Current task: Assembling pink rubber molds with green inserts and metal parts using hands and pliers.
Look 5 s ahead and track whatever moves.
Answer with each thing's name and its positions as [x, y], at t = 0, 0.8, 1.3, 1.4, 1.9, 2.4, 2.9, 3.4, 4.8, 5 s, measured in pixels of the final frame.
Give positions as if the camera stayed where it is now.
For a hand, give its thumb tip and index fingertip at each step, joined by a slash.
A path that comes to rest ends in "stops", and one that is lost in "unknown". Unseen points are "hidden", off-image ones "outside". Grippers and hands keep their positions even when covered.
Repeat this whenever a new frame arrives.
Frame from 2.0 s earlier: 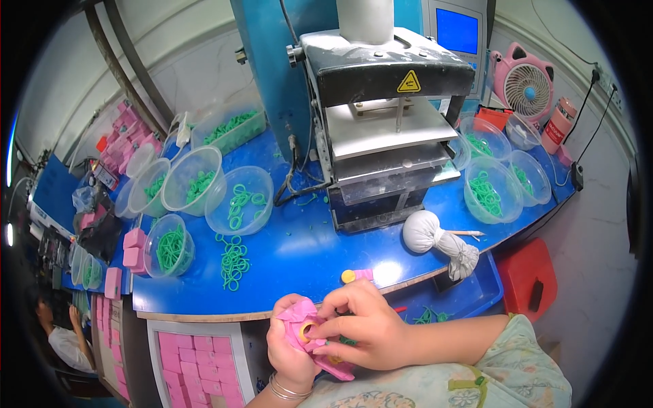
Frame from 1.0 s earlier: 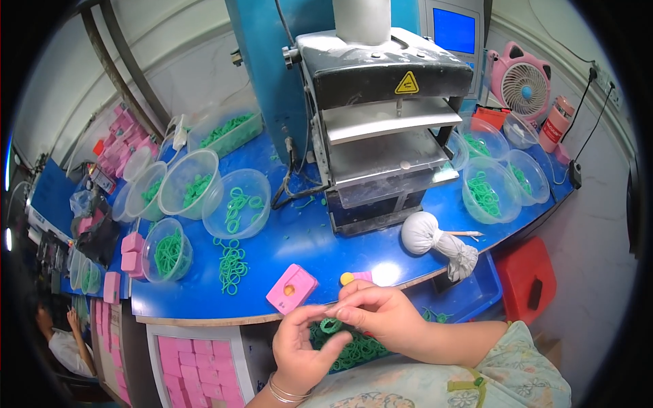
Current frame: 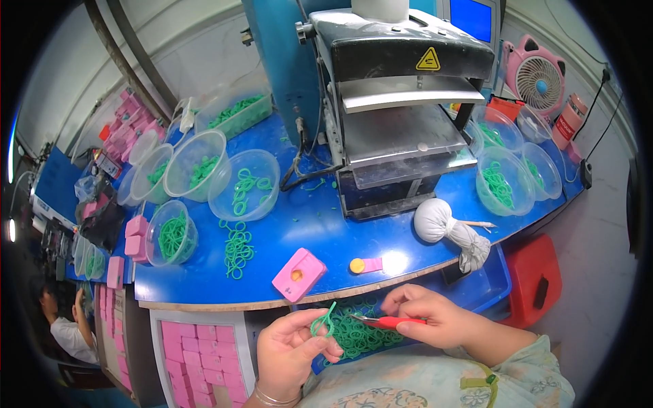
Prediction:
green wax ring: [322, 326] [332, 339] [334, 344] [338, 345] [347, 345] [350, 346] [356, 345] [357, 343] hidden hidden
left hand: [325, 342]/[323, 312] [341, 349]/[334, 325] [340, 351]/[333, 328] [345, 352]/[338, 329] [350, 350]/[345, 328] [357, 357]/[354, 330] [359, 357]/[359, 327] [358, 351]/[363, 327] unknown
right hand: [396, 328]/[403, 328] [391, 333]/[401, 336] [465, 368]/[469, 353] [495, 395]/[502, 375] [496, 405]/outside unknown

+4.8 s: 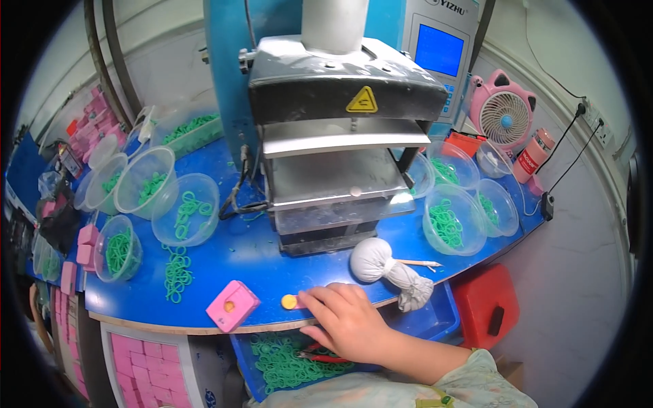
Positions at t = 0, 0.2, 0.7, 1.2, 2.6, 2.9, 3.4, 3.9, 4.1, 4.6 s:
pink rubber mold: [233, 306] [233, 306] [248, 332] [255, 361] [283, 360] [289, 361] [300, 376] [290, 369] [292, 376] [282, 353]
pink mold insert with round yellow tip: [293, 302] [290, 303] [274, 373] [307, 308] [290, 363] [288, 361] [295, 359] [301, 356] hidden hidden
right hand: [311, 329]/[308, 299] [296, 314]/[297, 293] [282, 371]/[282, 353] [313, 325]/[292, 316] [318, 357]/[306, 340] [322, 372]/[307, 357] [286, 366]/[307, 351] [286, 333]/[302, 342] [281, 342]/[310, 340] [290, 349]/[291, 332]

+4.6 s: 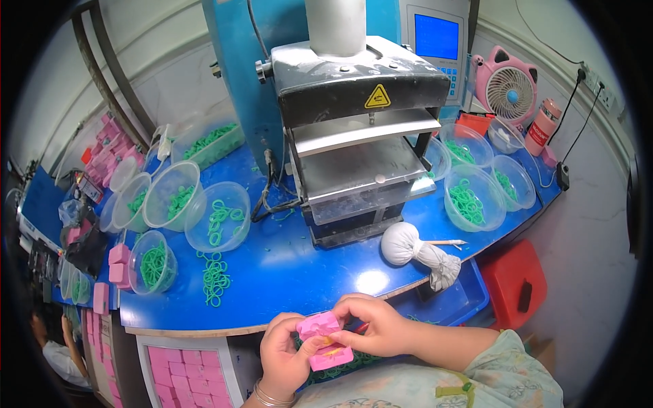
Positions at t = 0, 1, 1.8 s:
left hand: [324, 336]/[310, 322] [326, 346]/[316, 330] [300, 347]/[311, 305]

